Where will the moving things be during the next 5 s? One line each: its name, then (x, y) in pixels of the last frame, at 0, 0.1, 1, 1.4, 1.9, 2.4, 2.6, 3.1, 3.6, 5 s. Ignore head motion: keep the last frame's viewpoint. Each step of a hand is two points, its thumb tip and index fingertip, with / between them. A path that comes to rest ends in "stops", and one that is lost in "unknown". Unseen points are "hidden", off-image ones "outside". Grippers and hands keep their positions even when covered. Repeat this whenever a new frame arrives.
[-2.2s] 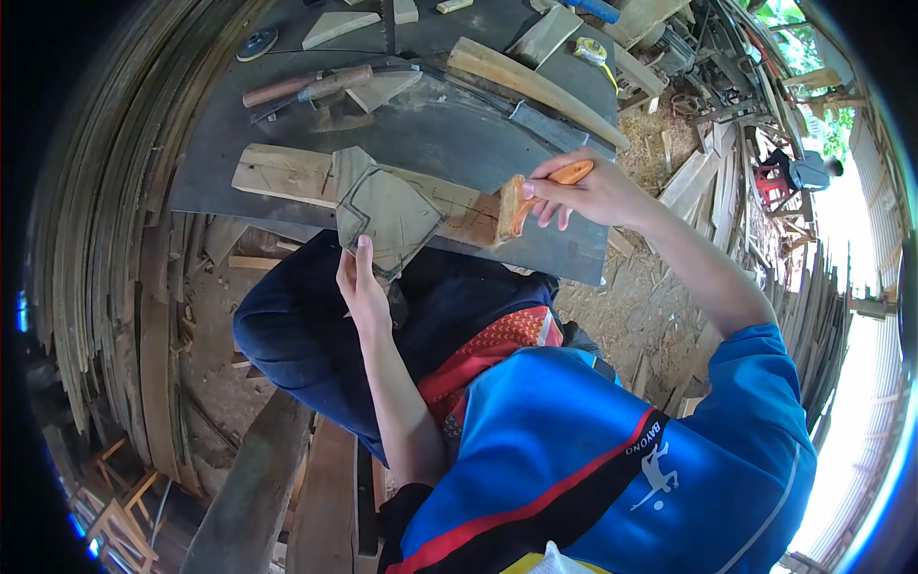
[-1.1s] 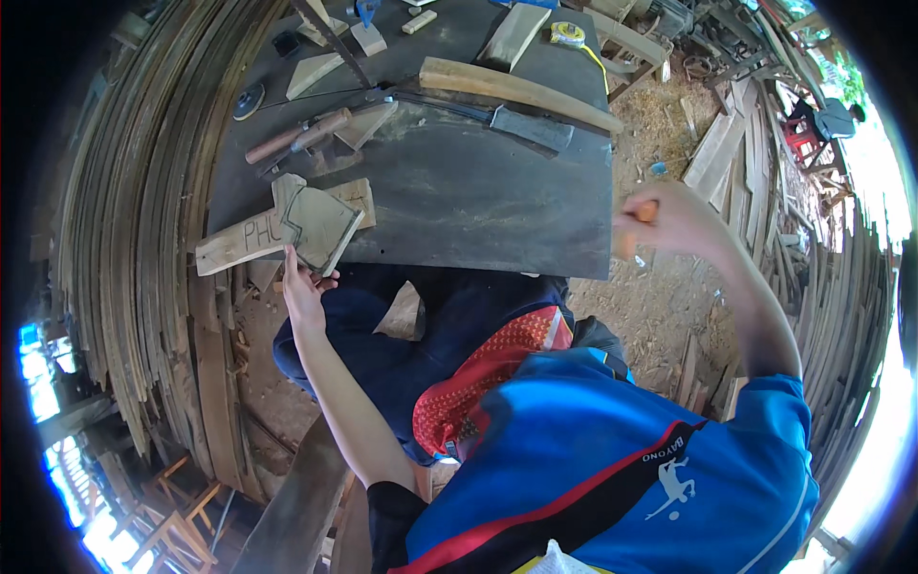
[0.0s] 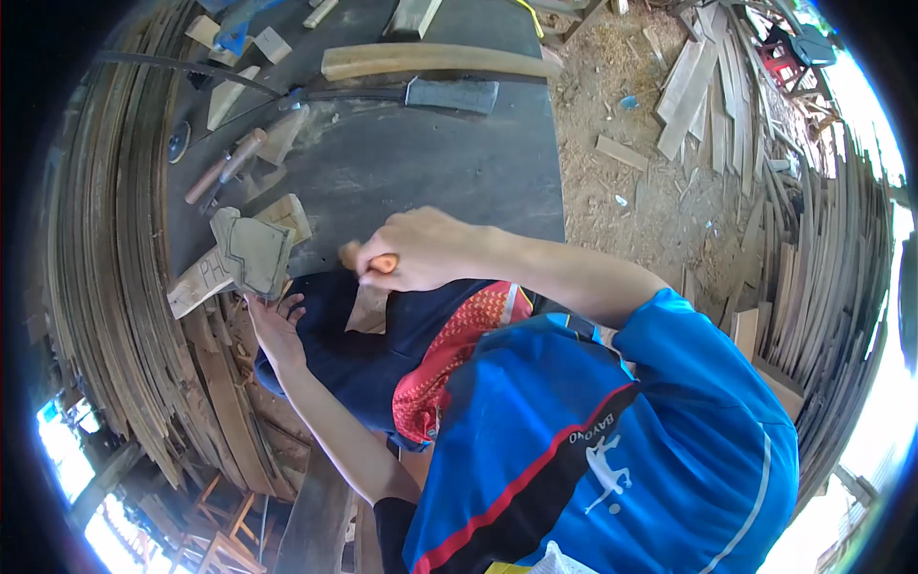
carved wooden piece with drawn outline: (254, 251) (254, 252) (268, 250) (269, 250) (270, 246) (272, 242) (289, 242) (264, 238) (274, 221) (274, 226)
orange-handled paintbrush: (361, 258) (425, 240) (306, 183) stops
long metal file with dark handle: (384, 93) (384, 93) (384, 93) (391, 93) (409, 79) (384, 103) (354, 139) (312, 183) (288, 210) (269, 210)
left hand: (245, 294)/(266, 277) (251, 302)/(271, 284) (272, 294)/(287, 278) (272, 291)/(288, 277) (275, 293)/(291, 278) (280, 273)/(291, 266) (292, 278)/(303, 268) (251, 244)/(219, 264) (249, 222)/(225, 218) (218, 217)/(232, 227)
right hand: (376, 284)/(374, 273) (445, 256)/(443, 245) (343, 225)/(321, 197) (439, 105)/(440, 89) (449, 87)/(460, 93) (437, 130)/(447, 126) (415, 156)/(433, 150) (371, 187)/(385, 180) (348, 222)/(356, 211) (314, 225)/(323, 212)

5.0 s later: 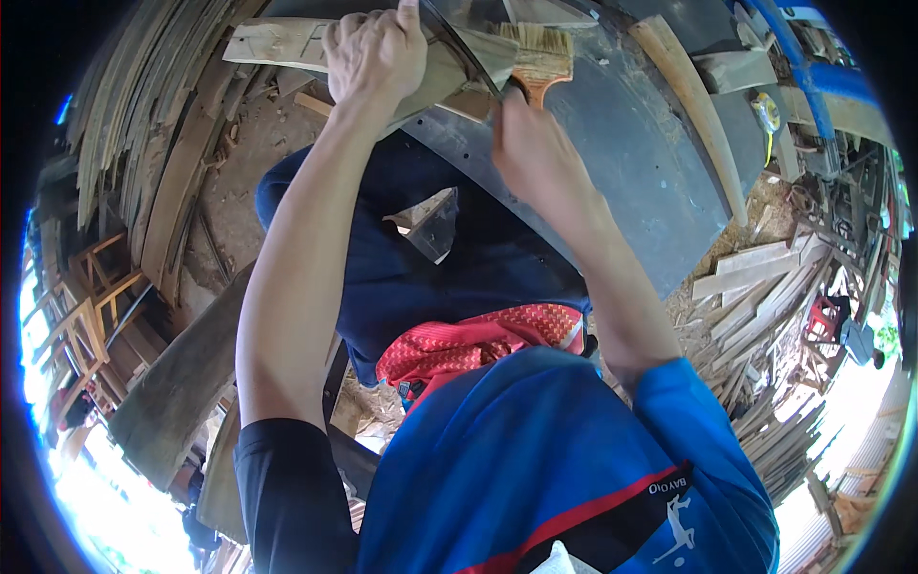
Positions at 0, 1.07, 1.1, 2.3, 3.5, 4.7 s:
carved wooden piece with drawn outline: (442, 69) (448, 76) (449, 77) (449, 77) (448, 68) (587, 104)
long metal file with dark handle: (468, 55) (484, 76) (484, 84) (528, 145) (528, 131) (649, 146)
left hand: (407, 1)/(393, 23) (428, 0)/(401, 18) outside/(403, 18) (434, 5)/(414, 25) (422, 2)/(404, 26) (595, 44)/(558, 42)
right hand: (495, 117)/(510, 115) (501, 130)/(518, 142) (501, 134)/(517, 147) (555, 212)/(566, 227) (555, 204)/(571, 216) (640, 218)/(636, 231)

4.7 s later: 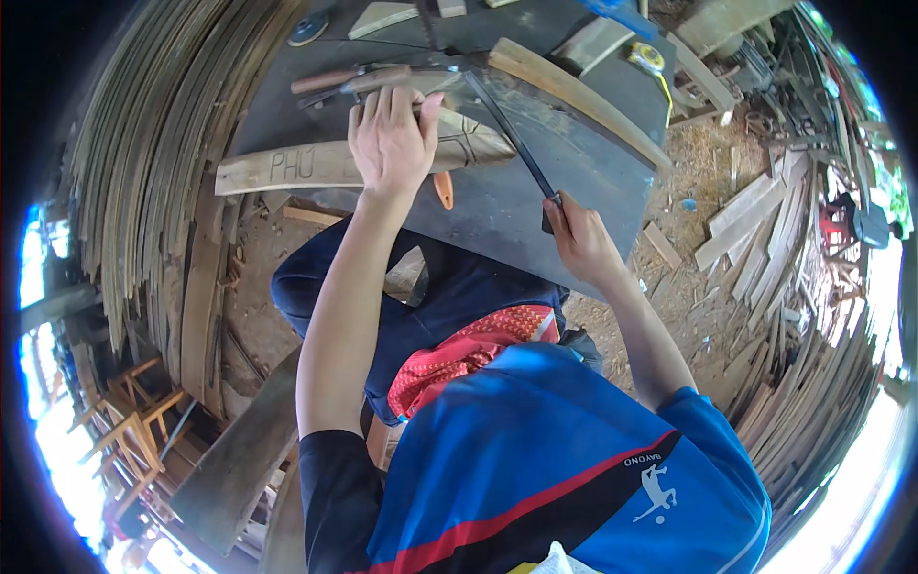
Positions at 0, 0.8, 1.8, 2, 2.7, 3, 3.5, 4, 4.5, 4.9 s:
carved wooden piece with drawn outline: (456, 141) (500, 133) (490, 115) (491, 115) (490, 111) (491, 110) (479, 108) (493, 115) (496, 109) (506, 120)
long metal file with dark handle: (521, 145) (535, 139) (549, 120) (539, 130) (565, 119) (599, 119) (580, 102) (618, 108) (603, 125) (566, 148)
left hand: (438, 96)/(417, 107) (510, 144)/(488, 121) (512, 127)/(469, 100) (510, 127)/(466, 104) (511, 125)/(463, 100) (506, 124)/(469, 104) (500, 122)/(461, 114) (504, 122)/(472, 120) (504, 121)/(473, 105) (520, 131)/(492, 117)
right hand: (548, 204)/(556, 218) (557, 193)/(565, 200) (567, 171)/(579, 183) (567, 179)/(579, 188) (581, 179)/(591, 187) (586, 176)/(594, 185) (588, 174)/(595, 183) (606, 180)/(609, 175) (627, 166)/(620, 170) (587, 182)/(593, 187)

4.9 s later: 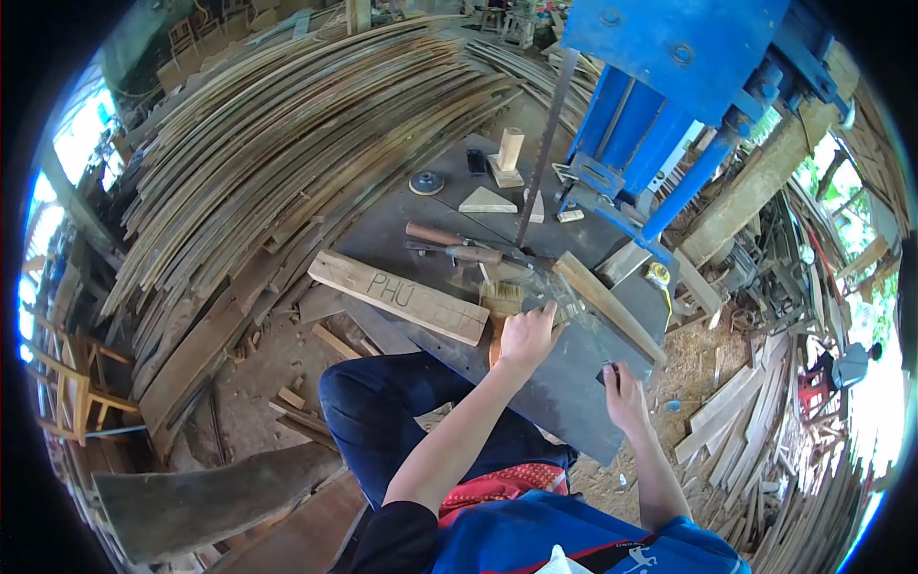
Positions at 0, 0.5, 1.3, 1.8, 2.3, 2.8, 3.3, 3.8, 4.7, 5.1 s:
carved wooden piece with drawn outline: (558, 314) (563, 327) (559, 319) (558, 311) (554, 311) (550, 306) (557, 309) (554, 308) (544, 300) (545, 295)
long metal file with dark handle: (597, 342) (582, 330) (579, 341) (579, 336) (580, 338) (576, 333) (572, 308) (568, 300) (564, 322) (567, 311)
left hand: (567, 324)/(549, 310) (565, 333)/(555, 320) (561, 330)/(547, 306) (561, 322)/(547, 298) (559, 322)/(543, 294) (560, 317)/(541, 289) (562, 319)/(546, 302) (558, 317)/(544, 297) (545, 301)/(528, 283) (545, 300)/(527, 283)
right hand: (608, 367)/(610, 372) (593, 374)/(600, 375) (583, 385)/(590, 384) (580, 378)/(584, 379) (586, 379)/(588, 379) (582, 374)/(585, 377) (582, 354)/(587, 358) (576, 342)/(582, 347) (572, 363)/(577, 368) (573, 346)/(577, 351)

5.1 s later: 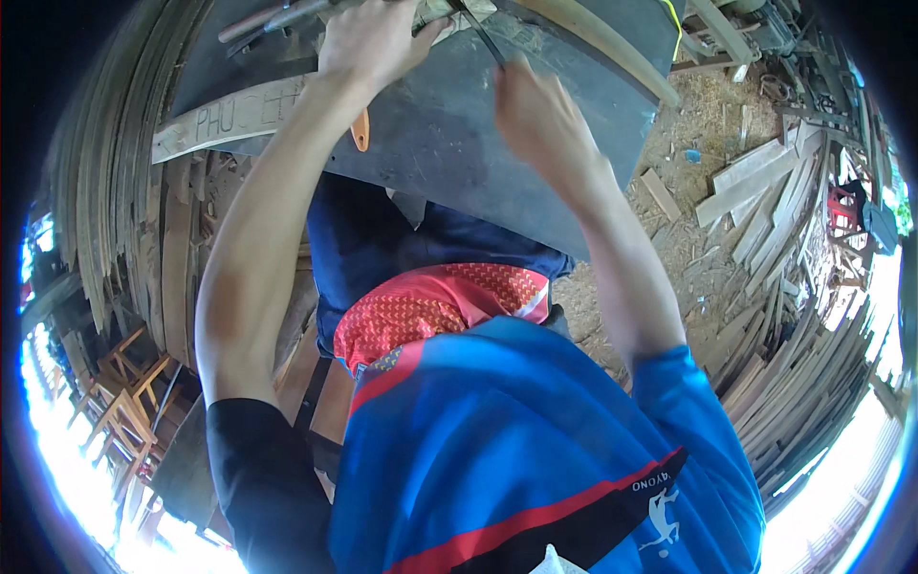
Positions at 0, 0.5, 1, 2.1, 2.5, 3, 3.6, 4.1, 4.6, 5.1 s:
carved wooden piece with drawn outline: (436, 14) (439, 25) (428, 18) (450, 11) (452, 14) (448, 0) (441, 7) (451, 12) (431, 10) (371, 99)
long metal file with dark handle: (478, 27) (478, 35) (472, 16) (497, 29) (503, 50) (609, 148) (514, 39) outside (616, 145) (511, 73)
left hand: (435, 21)/(400, 7) (434, 22)/(405, 8) (440, 11)/(407, 1) (454, 5)/outside (455, 7)/outside (441, 1)/outside (451, 13)/outside (463, 27)/(430, 1) outside (362, 54)/(359, 56)
right hand: (502, 79)/(516, 85) (502, 90)/(512, 85) (484, 65)/(493, 62) (512, 77)/(521, 86) (524, 114)/(537, 116) (618, 215)/(619, 223) (541, 106)/(554, 123) (491, 56)/(503, 64) (631, 222)/(633, 235) (553, 163)/(566, 172)

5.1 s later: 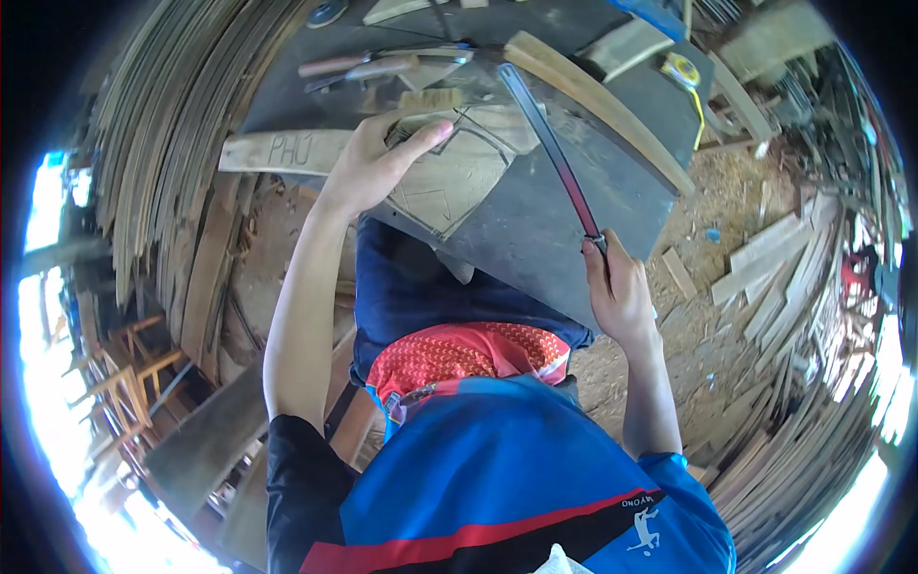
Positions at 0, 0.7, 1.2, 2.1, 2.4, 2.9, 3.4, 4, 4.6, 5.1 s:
carved wooden piece with drawn outline: (448, 169) (447, 214) (412, 201) (374, 155) (382, 155) (381, 156) (376, 160) (373, 157) (370, 161) (403, 147)
long metal file with dark handle: (561, 164) (506, 192) (459, 182) (408, 146) (405, 143) (397, 143) (415, 156) (456, 134) (402, 148) (430, 156)
left hand: (449, 131)/(440, 127) (446, 178)/(424, 179) (408, 169)/(397, 165) (340, 112)/(335, 124) (344, 107)/(342, 115) (340, 115)/(336, 117) (336, 117)/(324, 115) (329, 117)/(325, 113) (334, 120)/(334, 121) (357, 109)/(357, 113)
right hand: (586, 245)/(596, 254) (557, 259)/(575, 259) (510, 236)/(531, 237) (446, 184)/(467, 182) (442, 179)/(467, 183) (434, 180)/(455, 185) (446, 207)/(467, 206) (497, 194)/(513, 202) (445, 189)/(464, 190) (472, 207)/(487, 212)

